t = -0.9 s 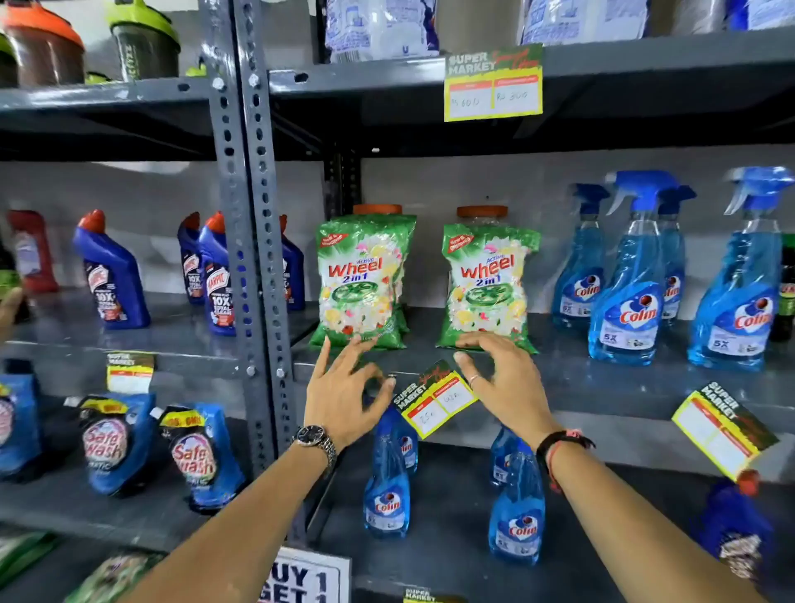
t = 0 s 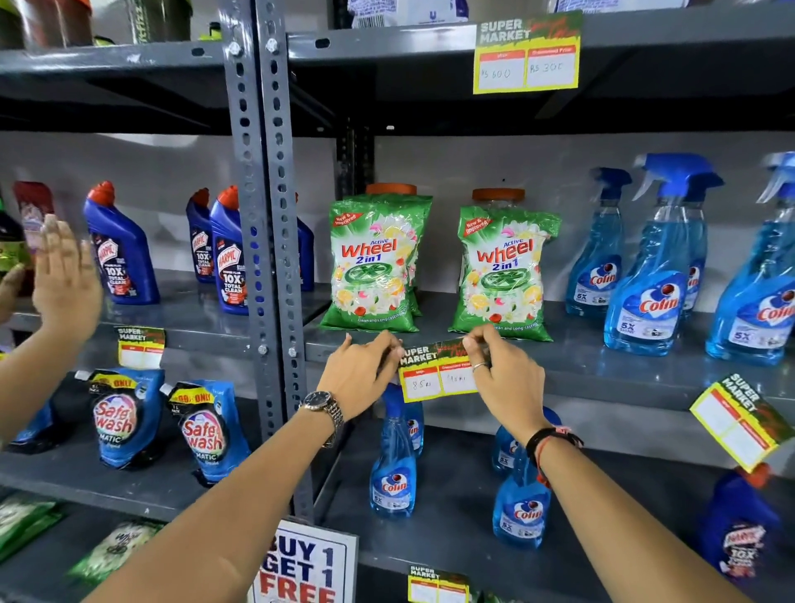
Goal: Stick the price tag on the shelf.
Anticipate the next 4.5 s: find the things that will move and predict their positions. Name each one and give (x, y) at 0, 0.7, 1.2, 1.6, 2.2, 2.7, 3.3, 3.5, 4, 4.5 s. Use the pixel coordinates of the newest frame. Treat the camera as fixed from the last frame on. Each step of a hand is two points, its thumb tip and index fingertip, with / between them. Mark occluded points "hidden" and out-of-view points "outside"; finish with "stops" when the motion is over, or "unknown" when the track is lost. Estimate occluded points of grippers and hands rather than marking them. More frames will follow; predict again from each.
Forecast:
yellow supermarket price tag: (439, 370) (429, 386) (429, 384) (428, 385) stops
yellow supermarket price tag: (742, 421) (742, 421) (742, 421) (742, 421) (742, 421) (742, 421) (777, 423) (787, 429) (775, 436) (775, 437)
left hand: (396, 348)/(390, 351) (401, 352)/(393, 356) (427, 355)/(393, 336) (408, 355)/(385, 350) (409, 336)/(422, 329) (697, 374)/(687, 365) (744, 374)/(717, 377) (749, 386)/(721, 390) (742, 397)/(722, 395) (760, 400)/(715, 397)
right hand: (470, 338)/(471, 343) (468, 369)/(466, 371) (433, 353)/(468, 346) (454, 358)/(466, 344) (580, 363)/(582, 345) (790, 427)/(794, 419) outside outside outside (788, 405)/outside

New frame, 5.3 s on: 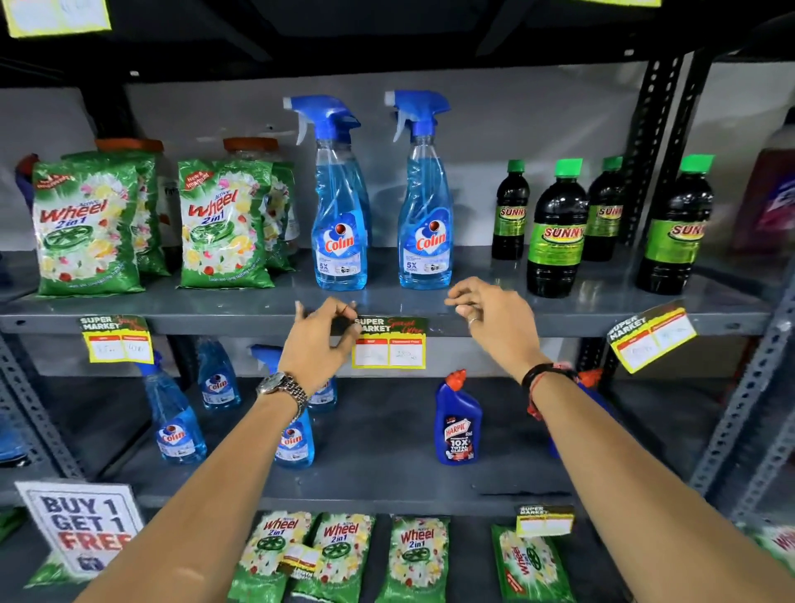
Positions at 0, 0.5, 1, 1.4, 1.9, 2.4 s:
left hand: (353, 326)/(347, 321) (564, 340)/(557, 335) (621, 330)/(616, 330) (629, 304)/(624, 308) (625, 325)/(624, 328) (629, 316)/(610, 308)
right hand: (474, 310)/(454, 298) (709, 317)/(697, 304) (701, 307)/(696, 303) (706, 303)/(702, 303) (695, 329)/(693, 331) (687, 322)/(697, 306)

